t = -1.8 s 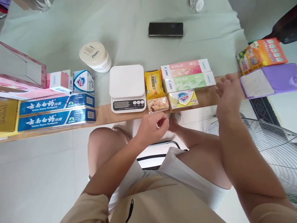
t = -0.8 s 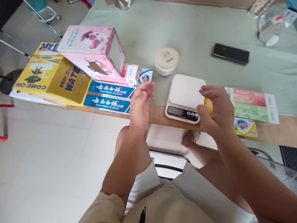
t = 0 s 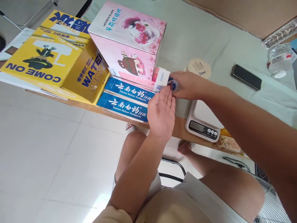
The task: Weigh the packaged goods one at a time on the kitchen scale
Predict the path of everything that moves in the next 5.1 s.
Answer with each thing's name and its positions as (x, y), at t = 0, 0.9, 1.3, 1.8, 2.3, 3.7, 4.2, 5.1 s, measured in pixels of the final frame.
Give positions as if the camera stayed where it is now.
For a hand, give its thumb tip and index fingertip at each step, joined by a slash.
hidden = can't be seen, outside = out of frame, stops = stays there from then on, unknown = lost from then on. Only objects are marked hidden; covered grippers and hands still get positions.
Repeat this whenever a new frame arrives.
blue and white soap box: (173, 84) (174, 85) (181, 82) (219, 109) (227, 106) outside (273, 151) (274, 152)
left hand: (150, 93)/(167, 84) (155, 91)/(174, 87) (167, 95)/(170, 104) (221, 122)/(209, 108) (220, 125)/(216, 103) (282, 164)/outside (248, 152)/(260, 131) (236, 147)/(253, 131)
right hand: (172, 93)/(166, 86) (172, 102)/(169, 87) (178, 99)/(176, 81) (207, 122)/(213, 107) (296, 123)/(281, 114) outside (282, 149)/(287, 150) (275, 150)/(282, 155)

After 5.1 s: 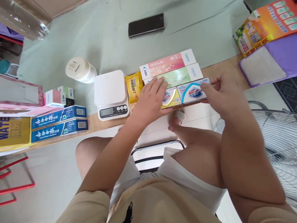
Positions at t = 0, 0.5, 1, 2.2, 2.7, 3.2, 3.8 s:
large pink glass cup box: (19, 94) (19, 94) (19, 94) (10, 96) (81, 86) (85, 85) (86, 83)
left hand: (168, 108)/(168, 84) (149, 113)/(148, 98) (72, 135)/(87, 123) outside (46, 119)/(51, 92) (58, 94)/(71, 89) (60, 93)/(76, 88)
right hand: (201, 88)/(210, 87) (223, 76)/(227, 91) (152, 109)/(157, 112) (9, 115)/outside (91, 106)/(69, 66) (108, 89)/(99, 56) (107, 105)/(106, 85)

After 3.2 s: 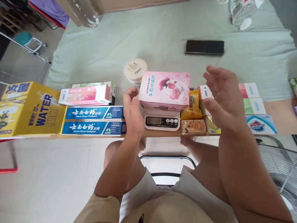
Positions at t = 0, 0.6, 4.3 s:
left hand: (135, 95)/(136, 89) (137, 94)/(144, 90) (54, 115)/(70, 111)
right hand: (195, 104)/(203, 72) (174, 115)/(178, 95) (117, 116)/(115, 107)

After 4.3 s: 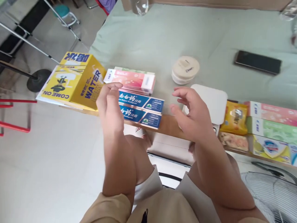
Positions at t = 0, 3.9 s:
left hand: (114, 88)/(123, 88) (167, 110)/(170, 110)

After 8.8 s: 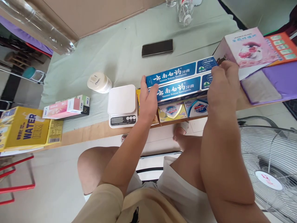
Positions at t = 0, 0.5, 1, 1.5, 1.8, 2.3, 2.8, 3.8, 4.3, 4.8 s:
blue Yunnan Baiyao toothpaste box: (184, 87) (190, 90) stops
pink toothpaste box: (62, 108) (62, 108) (62, 108) (62, 108) (63, 113) (75, 114) (111, 100) (108, 99) (175, 114) (195, 107)
left hand: (155, 82)/(147, 74) (130, 89)/(128, 81) unknown

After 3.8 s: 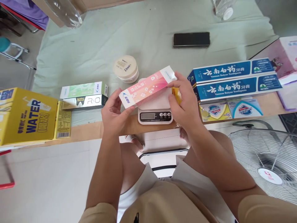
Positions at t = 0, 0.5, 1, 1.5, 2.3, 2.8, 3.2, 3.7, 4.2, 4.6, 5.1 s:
pink toothpaste box: (148, 87) (259, 110) (243, 106) (234, 105) (232, 110) stops
silver and black R&O toothpaste box: (84, 102) (84, 102) (84, 102) (84, 102) (84, 102) (88, 104) (95, 104) (113, 100) (157, 94) stops
left hand: (134, 109)/(120, 89) (205, 147)/(195, 106) (212, 125)/(197, 98) (214, 122)/(197, 99) (135, 104)/(136, 97) (77, 116)/(78, 105) (80, 112)/(73, 104) (70, 115)/(76, 100) (141, 102)/(148, 91) (140, 105)/(144, 93) (146, 107)/(151, 104)
right hand: (172, 96)/(166, 87) outside (288, 102)/(281, 89) (270, 108)/(254, 115) (246, 127)/(233, 103) (98, 113)/(91, 102) (103, 118)/(100, 113) (120, 117)/(120, 116) (163, 112)/(163, 106) (169, 120)/(162, 113) (162, 114)/(163, 111)

